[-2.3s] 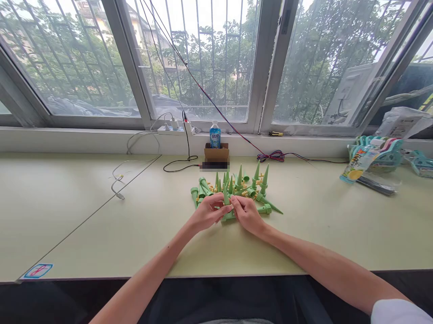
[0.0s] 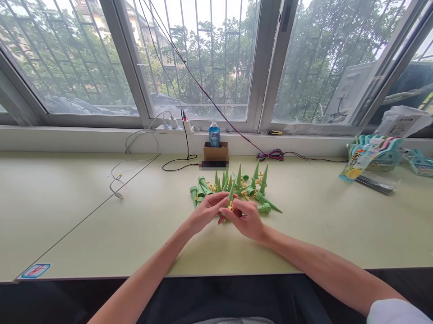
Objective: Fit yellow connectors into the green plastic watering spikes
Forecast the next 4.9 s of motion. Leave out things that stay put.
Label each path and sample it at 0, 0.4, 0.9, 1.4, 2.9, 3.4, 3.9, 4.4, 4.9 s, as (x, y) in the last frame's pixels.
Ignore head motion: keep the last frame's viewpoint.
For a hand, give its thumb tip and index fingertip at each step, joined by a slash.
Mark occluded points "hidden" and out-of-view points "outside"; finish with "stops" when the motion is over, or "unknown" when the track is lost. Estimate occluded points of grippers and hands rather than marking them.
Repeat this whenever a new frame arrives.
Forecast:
green plastic watering spike: (231, 195) (229, 192) (212, 186) (214, 187) (199, 183) (214, 189) (225, 194) stops
yellow connector: (231, 206) (231, 205) (248, 226) stops
left hand: (230, 200)/(237, 200) (232, 201)/(227, 206) (220, 192)/(213, 197) (222, 192)/(212, 198) (203, 180)/(204, 191) (218, 191)/(211, 202) (226, 202)/(223, 207) stops
right hand: (224, 210)/(240, 217) (226, 208)/(239, 217) (250, 191)/(261, 199) (245, 199)/(248, 205) (233, 228)/(239, 233) (233, 226)/(234, 232) (251, 193)/(249, 193) (258, 197)/(255, 194) (258, 198)/(255, 195)

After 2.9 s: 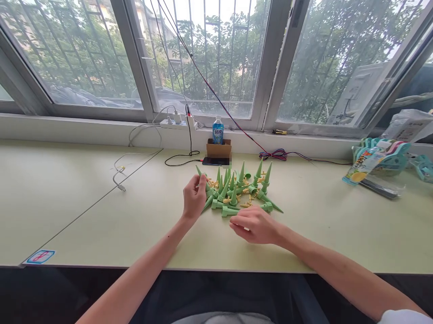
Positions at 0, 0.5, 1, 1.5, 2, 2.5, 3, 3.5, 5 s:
green plastic watering spike: (202, 178) (216, 185) (227, 191) (227, 194) (228, 192) stops
yellow connector: hidden hidden hidden (257, 193) (257, 193) (245, 195) (241, 196) stops
left hand: (206, 176)/(206, 187) (221, 188)/(213, 198) (228, 199)/(225, 204) (228, 199)/(224, 204) (228, 199)/(223, 205) (229, 195)/(219, 204) stops
right hand: (234, 225)/(239, 230) (233, 223)/(234, 229) (253, 191)/(250, 191) (259, 196)/(257, 192) (259, 197)/(257, 193) (245, 197)/(243, 195) (242, 199)/(237, 194) stops

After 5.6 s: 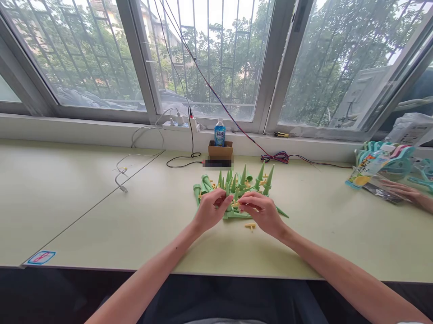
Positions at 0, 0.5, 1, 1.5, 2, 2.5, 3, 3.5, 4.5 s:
right hand: (243, 205)/(238, 204) (242, 205)/(238, 206) (239, 208)/(238, 211) (238, 210)/(237, 210) (238, 211)/(238, 210) (237, 211)/(238, 214) (238, 209)/(243, 219) (238, 210)/(247, 221) (237, 213)/(242, 218)

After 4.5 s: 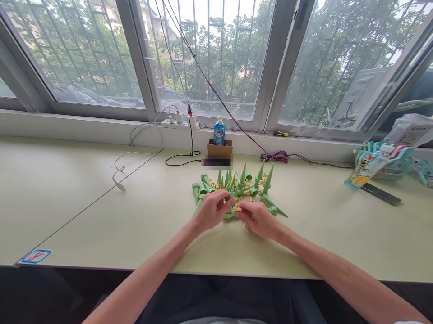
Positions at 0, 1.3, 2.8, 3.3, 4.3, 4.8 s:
green plastic watering spike: (232, 194) (234, 196) (224, 196) (212, 190) (204, 180) (204, 186)
left hand: (233, 200)/(225, 207) (233, 203)/(227, 209) (228, 197)/(221, 205) (217, 189)/(211, 200) (211, 179)/(211, 187) (205, 183)/(205, 185)
right hand: (236, 213)/(241, 218) (236, 211)/(249, 225) (238, 210)/(234, 205) stops

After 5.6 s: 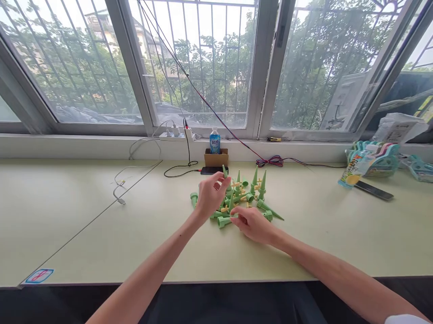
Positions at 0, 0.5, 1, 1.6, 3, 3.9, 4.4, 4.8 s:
green plastic watering spike: (225, 176) (233, 191) (233, 196) stops
left hand: (232, 178)/(226, 184) (237, 192)/(232, 199) (199, 190)/(198, 197) (201, 198)/(197, 204) (205, 199)/(195, 207) (205, 201)/(191, 207) (208, 200)/(196, 210) (204, 202)/(196, 209)
right hand: (233, 218)/(230, 219) (234, 220)/(231, 220) (233, 221)/(231, 222) (234, 222)/(232, 225) (234, 224)/(234, 229) stops

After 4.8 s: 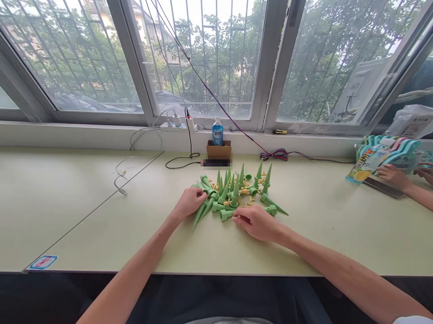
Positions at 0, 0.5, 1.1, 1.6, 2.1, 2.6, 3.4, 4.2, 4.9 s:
green plastic watering spike: (197, 187) (197, 187) (197, 187) (197, 187) (197, 187) (197, 187) (198, 193) (211, 187) (220, 203)
yellow connector: hidden (208, 199) (208, 198) (217, 201) (226, 217) (225, 213) (228, 217) (224, 221) (235, 210)
left hand: (206, 194)/(198, 201) (205, 196)/(197, 199) (207, 193)/(197, 198) (218, 197)/(212, 209) (229, 208)/(219, 220) (228, 204)/(221, 215) (209, 191)/(205, 195) (213, 178)/(212, 179) (227, 190)/(226, 189)
right hand: (236, 218)/(236, 224) (236, 219)/(236, 225) (236, 219)/(236, 224) (236, 213)/(232, 207) (230, 219)/(226, 211) (232, 216)/(228, 219) (234, 216)/(232, 221) (230, 223)/(227, 226) (239, 211)/(239, 215)

